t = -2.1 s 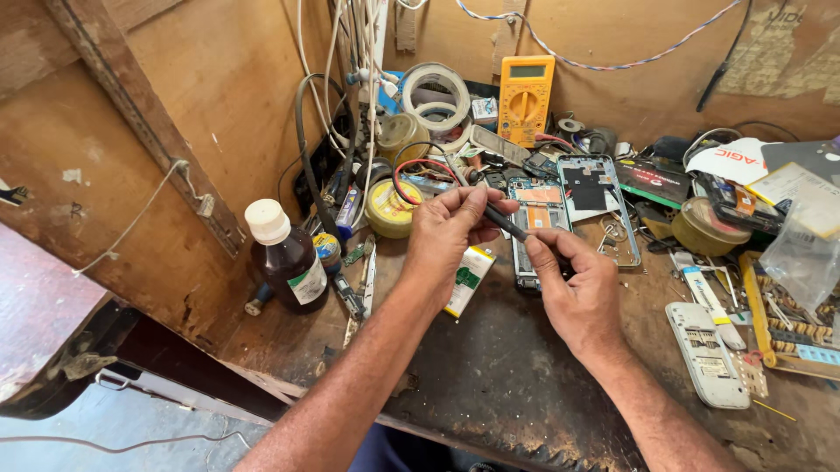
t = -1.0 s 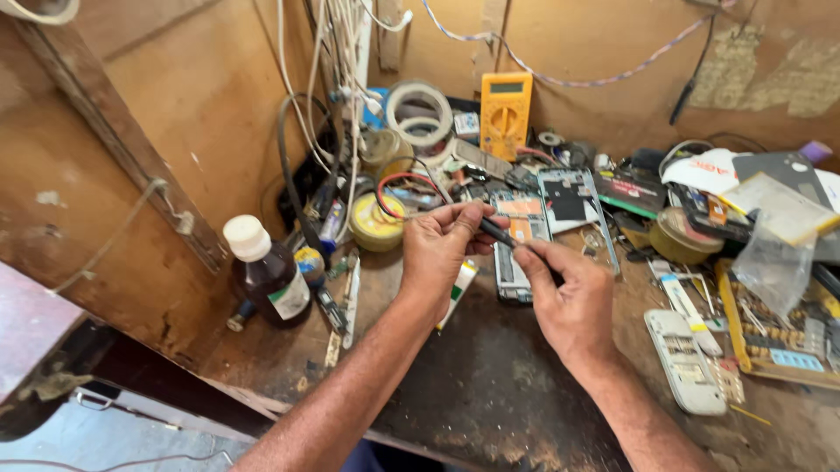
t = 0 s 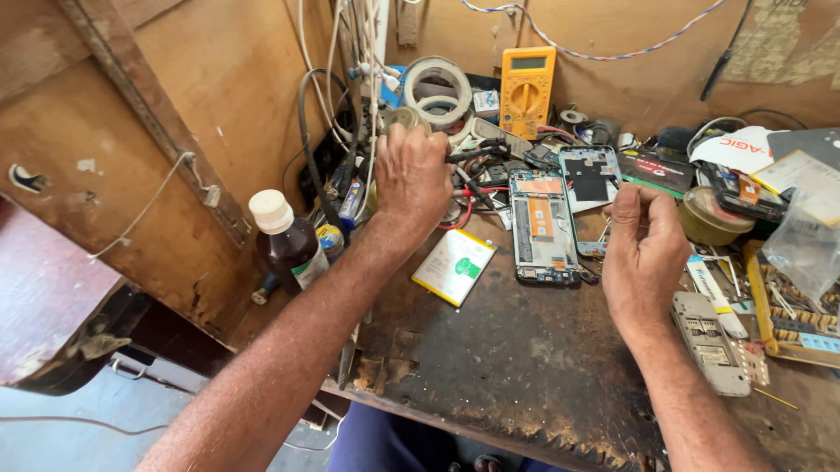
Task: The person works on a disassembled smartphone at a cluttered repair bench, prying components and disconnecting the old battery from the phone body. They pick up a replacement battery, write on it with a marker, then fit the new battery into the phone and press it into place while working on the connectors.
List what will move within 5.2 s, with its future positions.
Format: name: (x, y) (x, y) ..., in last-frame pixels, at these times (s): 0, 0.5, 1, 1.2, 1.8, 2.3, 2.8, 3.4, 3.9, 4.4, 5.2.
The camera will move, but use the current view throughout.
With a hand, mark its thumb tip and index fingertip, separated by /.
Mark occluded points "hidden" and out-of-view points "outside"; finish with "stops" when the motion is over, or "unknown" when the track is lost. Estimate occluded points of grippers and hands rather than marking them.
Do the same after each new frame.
black pen-shaped probe with cable: (472, 153) (444, 153) stops
white and yellow battery with green sticker: (454, 267) (454, 267) (452, 261) (450, 263) (503, 214) (525, 228) (534, 229) (534, 229) (534, 233) (531, 238) (542, 227)
left hand: (449, 168)/(441, 155) (457, 270)/(424, 229) (461, 293)/(424, 252) (447, 271)/(425, 253) (495, 222)/(500, 214) (505, 231)/(502, 222) (514, 234)/(512, 228) (511, 234)/(503, 224) (510, 233)/(502, 229) (510, 243)/(493, 239) (537, 232)/(528, 222)
right hand: (625, 190)/(622, 198) (607, 192)/(607, 203) (614, 195)/(609, 208) (638, 188)/(612, 202) (549, 229)/(579, 217) (573, 230)/(595, 217) (578, 231)/(596, 220) (573, 231)/(590, 220) (569, 232)/(587, 222) (568, 234)/(584, 224) (578, 225)/(592, 218)

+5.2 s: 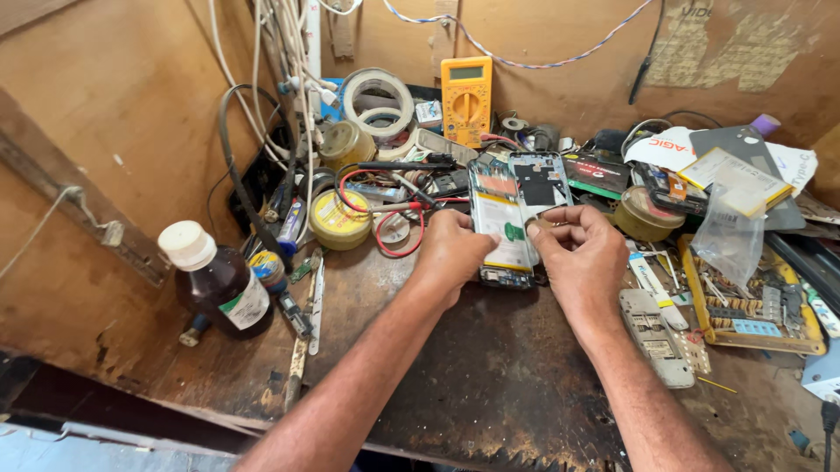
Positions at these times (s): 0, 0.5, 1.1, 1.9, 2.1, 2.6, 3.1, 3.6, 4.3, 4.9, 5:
white and yellow battery with green sticker: (503, 232) (500, 187) (478, 182) (493, 182) (502, 170) (523, 129) (532, 104) (543, 86) (526, 89) (528, 99) (528, 99)
opened smartphone body with copper patch: (501, 223) (501, 182) (479, 179) (495, 180) (502, 171) (521, 133) (528, 107) (540, 88) (524, 93) (527, 102) (527, 102)
left hand: (498, 237)/(490, 228) (488, 188)/(490, 173) (463, 183)/(467, 169) (486, 173)/(486, 158) (497, 159)/(492, 154) (523, 101)/(522, 99) (531, 84)/(531, 82) (542, 66)/(540, 63) (525, 71)/(525, 66) stops
right hand: (535, 228)/(548, 221) (529, 208)/(550, 189) (503, 208)/(522, 182) (518, 185)/(531, 164) (534, 164)/(542, 151) (557, 122)/(559, 116) (562, 87)/(562, 84) (567, 55)/(574, 64) (553, 57)/(552, 55) (548, 66)/(551, 69) (548, 66)/(551, 69)

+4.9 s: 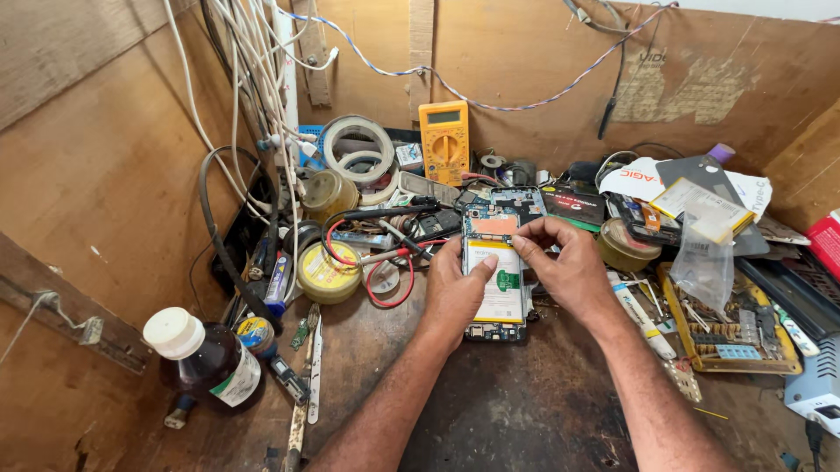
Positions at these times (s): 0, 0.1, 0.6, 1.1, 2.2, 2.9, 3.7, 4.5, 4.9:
white and yellow battery with green sticker: (496, 281) (496, 280) (496, 280) (496, 280) (498, 282) (505, 288) (497, 283) (492, 275) (482, 265)
opened smartphone body with copper patch: (495, 274) (495, 273) (496, 272) (496, 272) (496, 274) (505, 280) (496, 275) (489, 268) (482, 257)
left hand: (495, 257)/(494, 242) (494, 258)/(493, 243) (496, 258)/(493, 242) (497, 259)/(493, 243) (496, 260)/(495, 244) (506, 268)/(504, 249) (492, 257)/(493, 242) (473, 246)/(481, 233) (439, 225)/(477, 215)
right hand: (516, 242)/(520, 240) (516, 242)/(520, 240) (514, 239)/(520, 240) (514, 235)/(522, 239) (528, 227)/(530, 222) (524, 224)/(524, 224) (526, 251)/(535, 241) (522, 254)/(524, 244) (500, 258)/(503, 246)

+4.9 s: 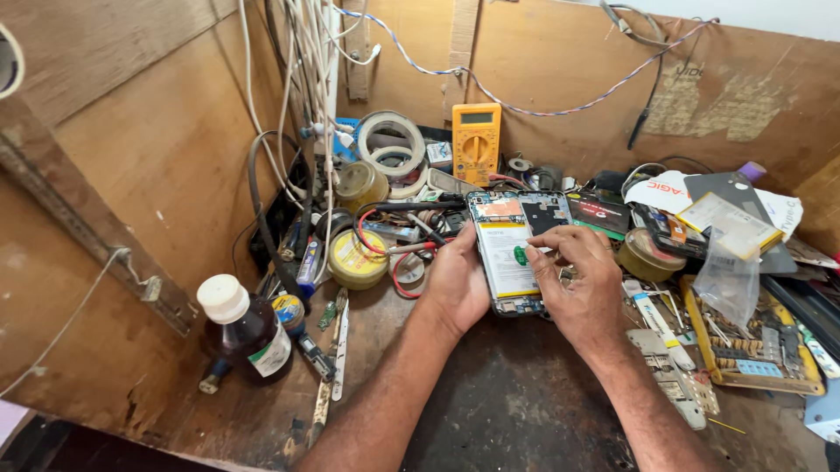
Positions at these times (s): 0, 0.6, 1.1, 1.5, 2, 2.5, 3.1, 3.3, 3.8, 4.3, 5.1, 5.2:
white and yellow battery with green sticker: (508, 260) (485, 263) (483, 265) (487, 262) (492, 266) (517, 289) (518, 292) (517, 291) (514, 294) (517, 283) stops
opened smartphone body with copper patch: (507, 253) (485, 253) (484, 255) (487, 253) (490, 259) (519, 282) (519, 284) (519, 285) (516, 286) (517, 272) stops
left hand: (467, 219)/(505, 213) (451, 218)/(490, 213) (450, 221)/(487, 215) (453, 220)/(493, 215) (489, 233)/(494, 221) (527, 262)/(533, 244) (526, 267)/(530, 246) (525, 266)/(530, 246) (522, 269)/(527, 248) (511, 249)/(520, 234) (510, 252)/(513, 237) (511, 251)/(514, 237)
right hand: (529, 253)/(532, 241) (509, 300)/(496, 288) (503, 306)/(493, 289) (507, 308)/(496, 291) (506, 297)/(511, 285) (560, 248)/(569, 241) (556, 255)/(572, 252) (555, 254)/(576, 251) (553, 254)/(581, 255) (518, 265)/(554, 268) (542, 253)/(556, 251) (544, 254)/(558, 251)

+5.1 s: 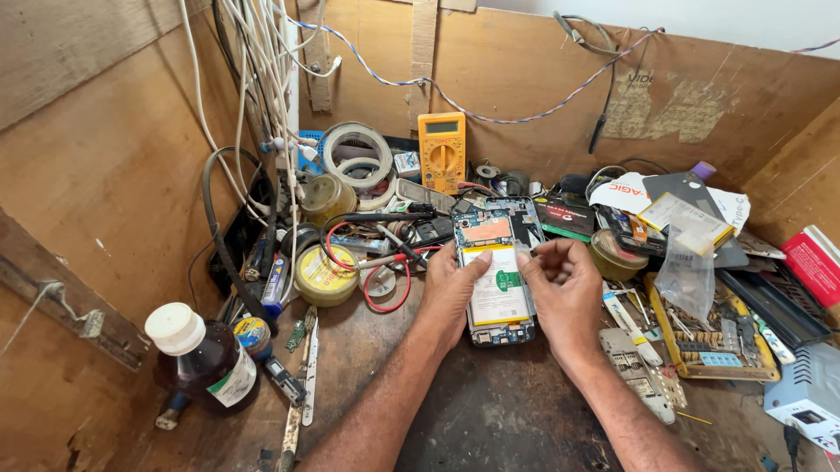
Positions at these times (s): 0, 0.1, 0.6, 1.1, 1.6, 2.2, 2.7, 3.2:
white and yellow battery with green sticker: (495, 285) (496, 286) (500, 287) (502, 288) (497, 294) (497, 299) stops
opened smartphone body with copper patch: (493, 278) (495, 279) (499, 279) (501, 281) (497, 287) (497, 291) stops
left hand: (489, 257)/(491, 241) (490, 256)/(492, 242) (497, 258)/(493, 242) (500, 259)/(497, 242) (500, 262)/(497, 250) (507, 261)/(508, 253) stops

